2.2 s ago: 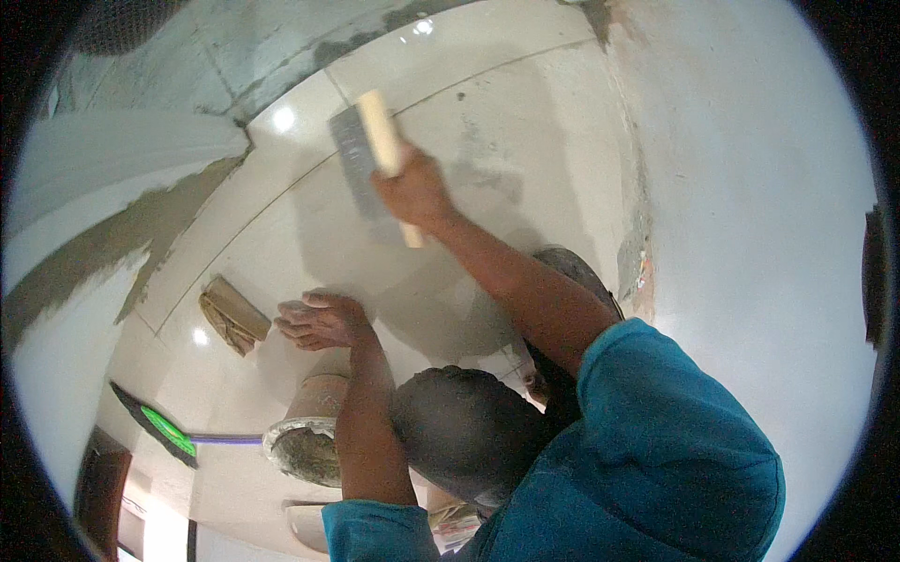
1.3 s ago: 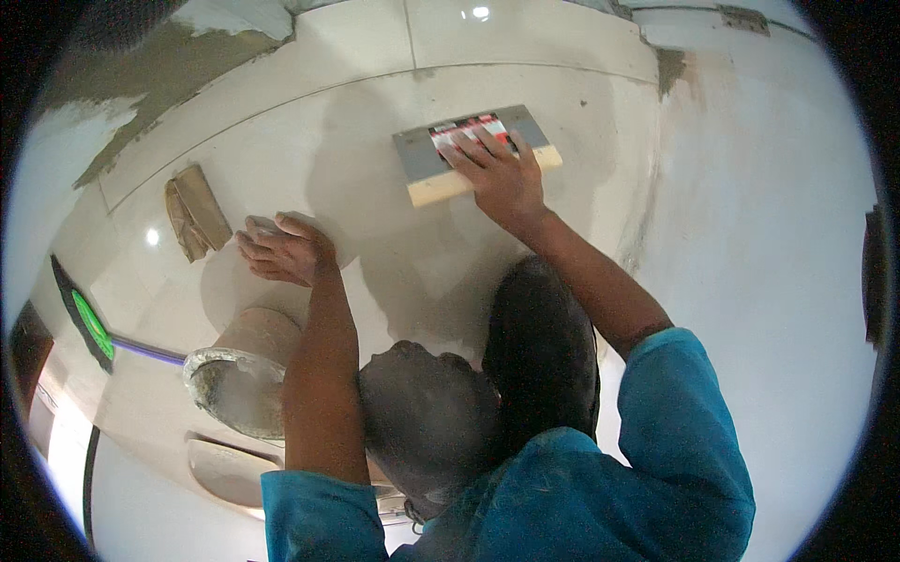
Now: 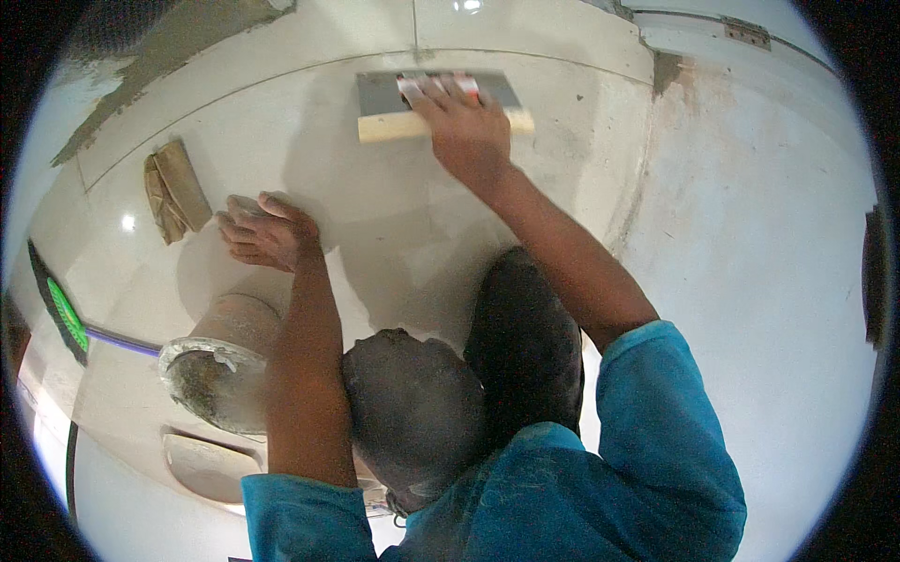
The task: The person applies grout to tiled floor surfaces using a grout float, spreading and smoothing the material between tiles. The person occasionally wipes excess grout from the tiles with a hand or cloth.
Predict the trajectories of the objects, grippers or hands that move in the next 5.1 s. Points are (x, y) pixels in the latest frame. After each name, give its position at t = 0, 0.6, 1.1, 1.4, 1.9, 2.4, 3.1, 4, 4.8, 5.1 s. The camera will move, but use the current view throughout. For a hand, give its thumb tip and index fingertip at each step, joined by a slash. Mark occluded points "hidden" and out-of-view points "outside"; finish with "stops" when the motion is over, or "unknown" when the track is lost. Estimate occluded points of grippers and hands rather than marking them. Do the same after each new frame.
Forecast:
wide metal scraper with wooden handle: (439, 107) (395, 183) (480, 108) (498, 142) (539, 133) (605, 179) (594, 135) (597, 42) (616, 80) (597, 83)
left hand: (264, 197)/(229, 199) (263, 201)/(228, 203) (256, 198)/(224, 202) (247, 199)/(216, 204) (249, 192)/(216, 198) (245, 185)/(214, 193) (353, 117)/(313, 86) (438, 73)/(413, 35) stops
right hand: (437, 130)/(411, 103) (386, 188)/(383, 146) (486, 110)/(507, 107) (496, 176)/(516, 142) (500, 150)/(523, 127) (577, 180)/(595, 166) (560, 126)/(589, 116) (579, 32)/(598, 23) (598, 76)/(622, 66) (588, 95)/(608, 86)

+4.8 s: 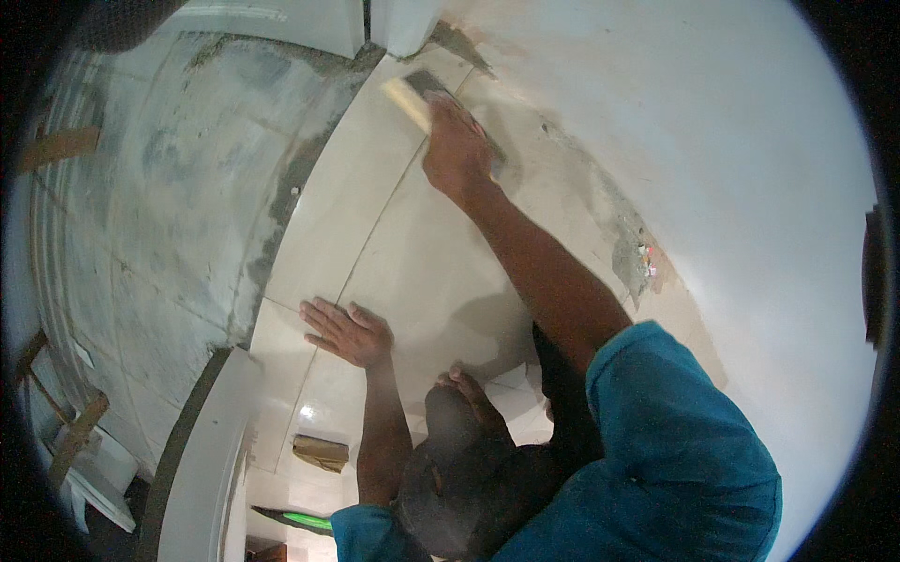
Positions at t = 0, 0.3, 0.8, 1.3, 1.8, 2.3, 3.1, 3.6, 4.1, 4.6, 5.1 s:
wide metal scraper with wooden handle: (440, 121) (432, 150) (433, 149) (494, 251) (539, 150) (551, 152) (558, 158) (556, 153) (460, 201) (482, 166) (507, 124)
right hand: (425, 143)/(426, 103) (440, 171)/(442, 137) (427, 157)/(440, 133) (495, 240)/(483, 209) (534, 167)/(525, 142) (546, 167)/(537, 143) (554, 171)/(541, 143) (547, 166)/(538, 140) (441, 217)/(434, 191) (470, 154)/(467, 135) (500, 142)/(494, 117)

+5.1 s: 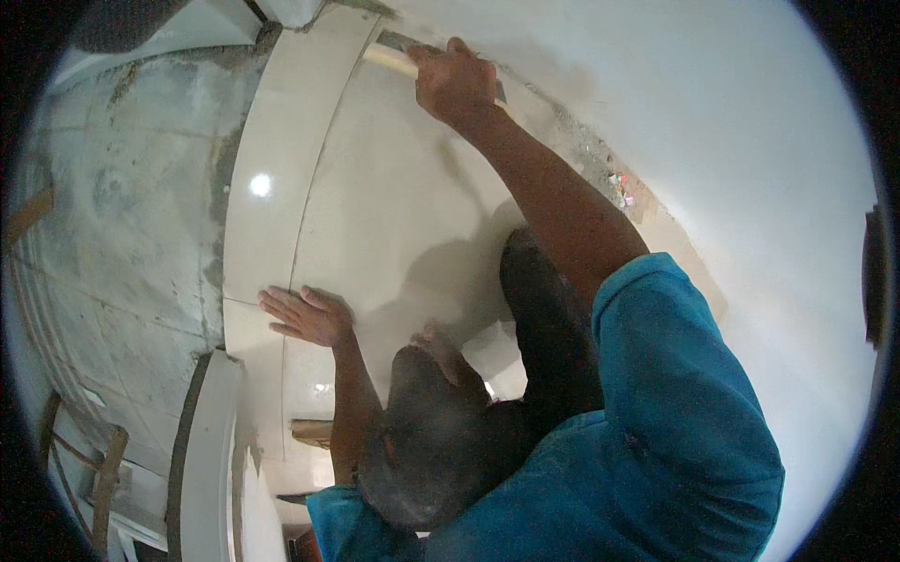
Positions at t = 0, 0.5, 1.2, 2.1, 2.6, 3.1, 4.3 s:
wide metal scraper with wooden handle: (435, 67) (446, 79) (500, 136) (605, 237) (634, 257) (637, 263) (654, 247)
right hand: (429, 87)/(419, 63) (433, 89)/(420, 62) (508, 122)/(516, 126) (612, 214)/(615, 197) (642, 250)/(644, 239) (643, 259)/(645, 251) (664, 251)/(666, 234)

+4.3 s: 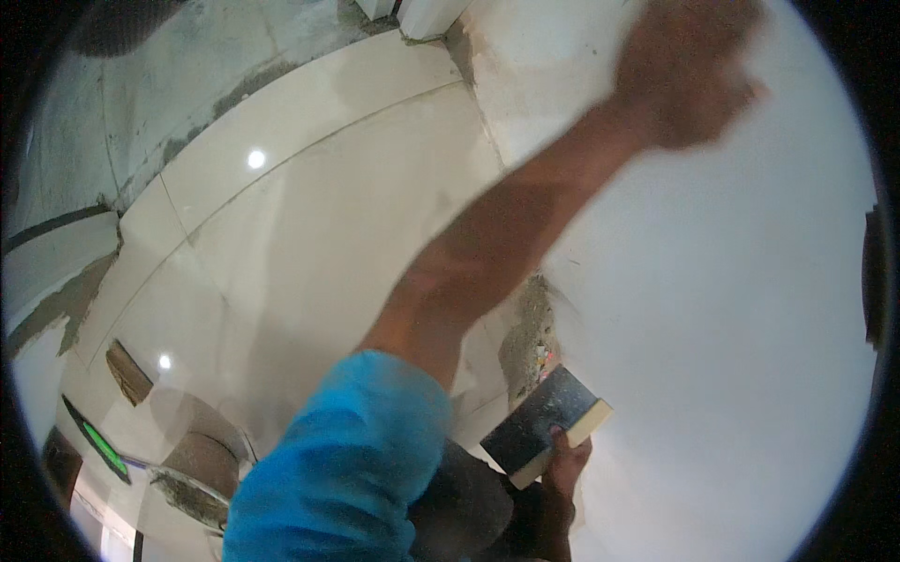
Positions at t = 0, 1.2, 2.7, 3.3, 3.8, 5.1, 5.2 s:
wide metal scraper with wooden handle: (544, 424) (515, 409) (515, 393) (656, 448) (703, 531) outside outside
left hand: (647, 65)/(603, 9) (552, 10)/outside unknown
right hand: (553, 431)/(562, 418) (525, 408)/(531, 397) (521, 395)/(533, 387) (642, 468)/(661, 454) (698, 553)/(700, 541) outside outside

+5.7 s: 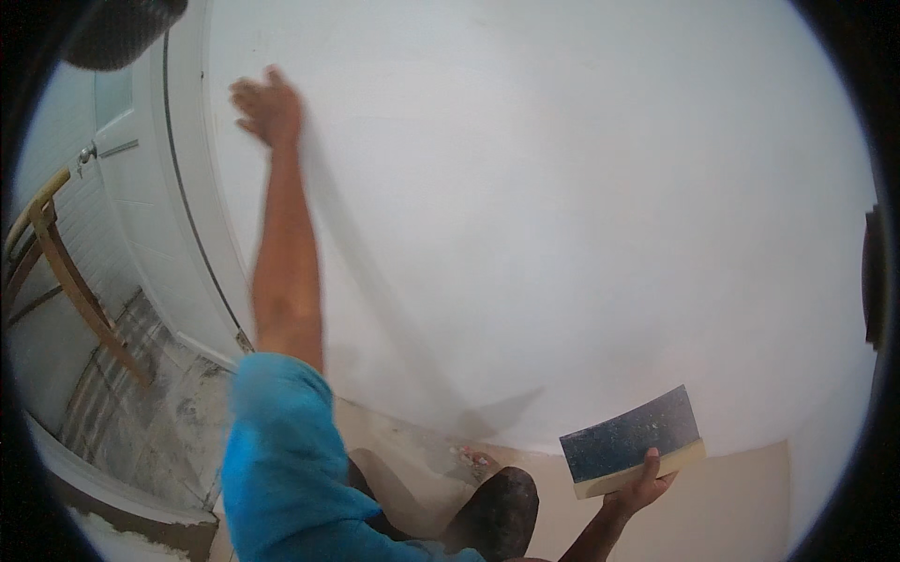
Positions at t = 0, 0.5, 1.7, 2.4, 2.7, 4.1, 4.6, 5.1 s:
wide metal scraper with wooden handle: (633, 443) (663, 482) (678, 481) (690, 487) (686, 488) (622, 494) (571, 489) (452, 508)
left hand: (273, 67)/(239, 81) (287, 10)/(253, 3) outside (285, 40)/(252, 21) outside outside (262, 3)/outside (233, 190)/(204, 188)
right hand: (654, 451)/(671, 443) (689, 483)/(707, 465) (703, 480)/(717, 468) (711, 484)/(729, 460) (708, 484)/(728, 462) (650, 493)/(676, 465) (584, 486)/(622, 452) (460, 491)/(468, 481)

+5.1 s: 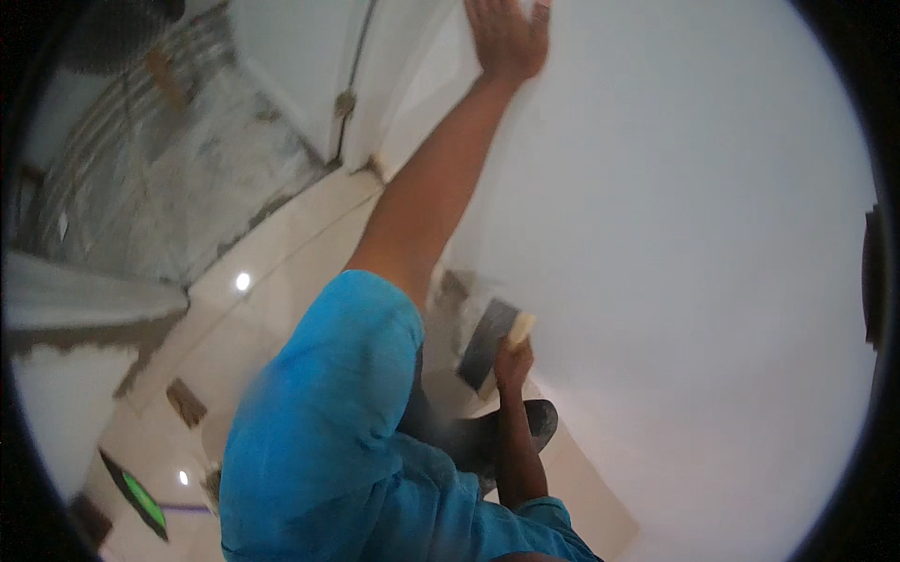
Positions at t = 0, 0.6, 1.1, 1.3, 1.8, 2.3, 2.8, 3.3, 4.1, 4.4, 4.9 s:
wide metal scraper with wooden handle: (495, 347) (530, 364) (515, 359) (503, 356) (383, 248) (532, 313) (472, 290) (477, 296) (458, 265) (449, 265) (451, 272)
left hand: (548, 3)/outside (468, 249)/(446, 252) (414, 231)/(397, 209) (435, 295)/(439, 276) (301, 284)/(299, 274) (323, 298)/(326, 284) (323, 299)/(324, 286) (338, 291)/(342, 280) (321, 301)/(322, 290) (325, 294)/(327, 284) (328, 300)/(330, 288)
right hand: (512, 337)/(519, 332) (547, 363)/(557, 357) (512, 362)/(529, 355) (501, 358)/(519, 352) (383, 246)/(402, 244) (529, 329)/(537, 318) (482, 303)/(486, 287) (492, 316)/(499, 300) (464, 279)/(467, 267) (458, 272)/(463, 262) (458, 281)/(460, 269)

